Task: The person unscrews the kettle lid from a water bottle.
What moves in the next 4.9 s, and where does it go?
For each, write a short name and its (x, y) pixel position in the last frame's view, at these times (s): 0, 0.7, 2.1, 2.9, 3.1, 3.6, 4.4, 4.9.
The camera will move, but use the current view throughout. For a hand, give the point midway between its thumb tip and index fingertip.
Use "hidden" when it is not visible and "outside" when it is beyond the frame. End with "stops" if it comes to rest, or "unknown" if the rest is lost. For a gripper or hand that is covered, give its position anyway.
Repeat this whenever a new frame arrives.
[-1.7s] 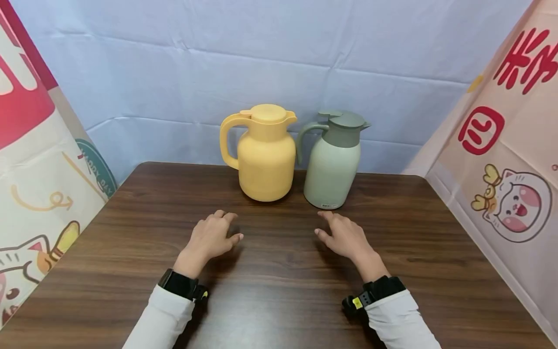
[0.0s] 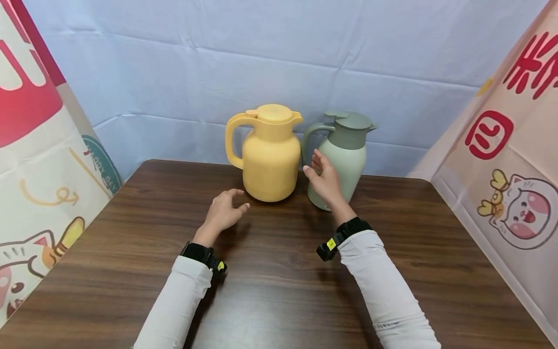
green thermos kettle: (341, 166) (341, 166) (342, 165) (339, 167) (335, 167) (320, 170) (317, 184) (312, 197)
green kettle lid with lever: (351, 120) (351, 120) (351, 122) (347, 121) (343, 123) (336, 125) (332, 136) (326, 148)
left hand: (253, 198) (251, 190) (247, 193) (247, 197) (249, 199) (250, 204) (251, 217) (253, 228)
right hand: (317, 157) (316, 138) (312, 134) (321, 146) (324, 151) (332, 166) (347, 178) (354, 194)

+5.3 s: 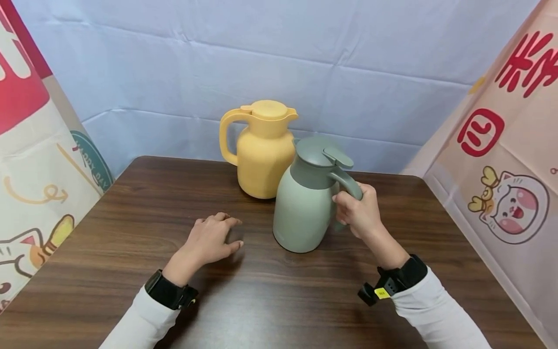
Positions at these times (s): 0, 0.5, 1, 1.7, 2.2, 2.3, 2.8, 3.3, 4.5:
green thermos kettle: (305, 202) (298, 212) (295, 216) stops
green kettle lid with lever: (320, 151) (311, 161) (308, 166) stops
left hand: (248, 233) (247, 242) (245, 243) (259, 212) (288, 182) (294, 178) (318, 175) (329, 172) (343, 177)
right hand: (351, 201) (347, 213) (338, 211) (345, 215) stops

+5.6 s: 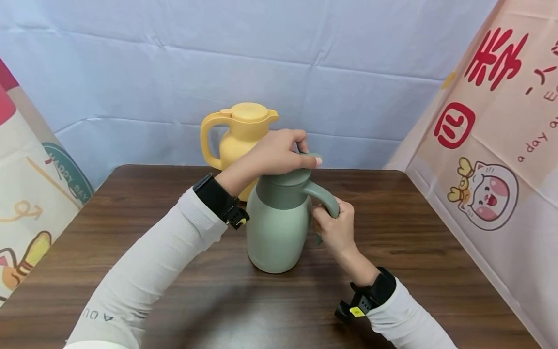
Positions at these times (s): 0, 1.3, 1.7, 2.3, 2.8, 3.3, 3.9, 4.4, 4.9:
left hand: (317, 161) (309, 146) (304, 143) (290, 143) (284, 143) (262, 151) (258, 177) (265, 181) (274, 184)

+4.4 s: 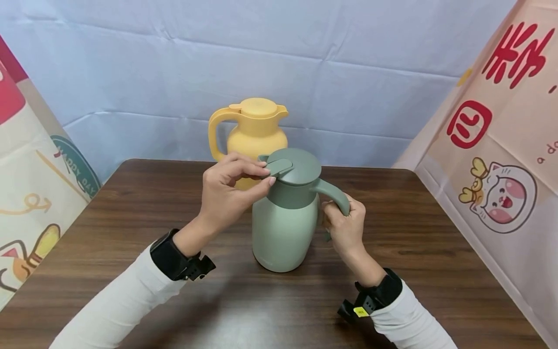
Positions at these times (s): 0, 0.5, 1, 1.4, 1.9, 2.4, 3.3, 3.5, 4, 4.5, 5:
left hand: (276, 179) (286, 182) (287, 185) (294, 186) (304, 190) (305, 190) (316, 195) (319, 195) (318, 177) (321, 178) (323, 179)

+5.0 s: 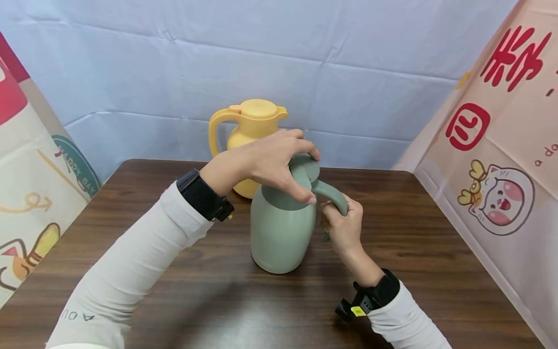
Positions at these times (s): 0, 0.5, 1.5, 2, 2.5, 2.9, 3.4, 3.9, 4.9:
left hand: (321, 179) (325, 174) (323, 170) (323, 171) (312, 169) stops

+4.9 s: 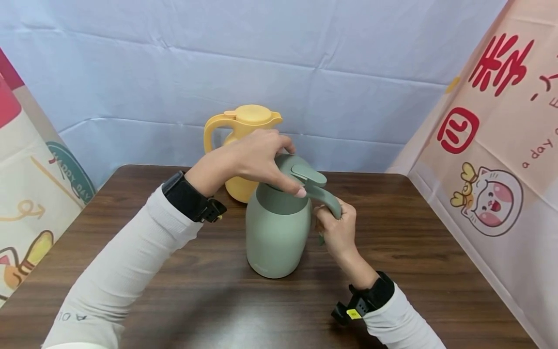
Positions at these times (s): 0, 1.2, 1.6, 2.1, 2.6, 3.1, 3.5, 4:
green kettle lid with lever: (292, 171) (292, 170) (292, 166) (292, 161) (284, 156) (264, 159) (242, 166) (232, 183)
left hand: (304, 173) (300, 174) (304, 168) (303, 163) (294, 159) (275, 162) (255, 170) (243, 186)

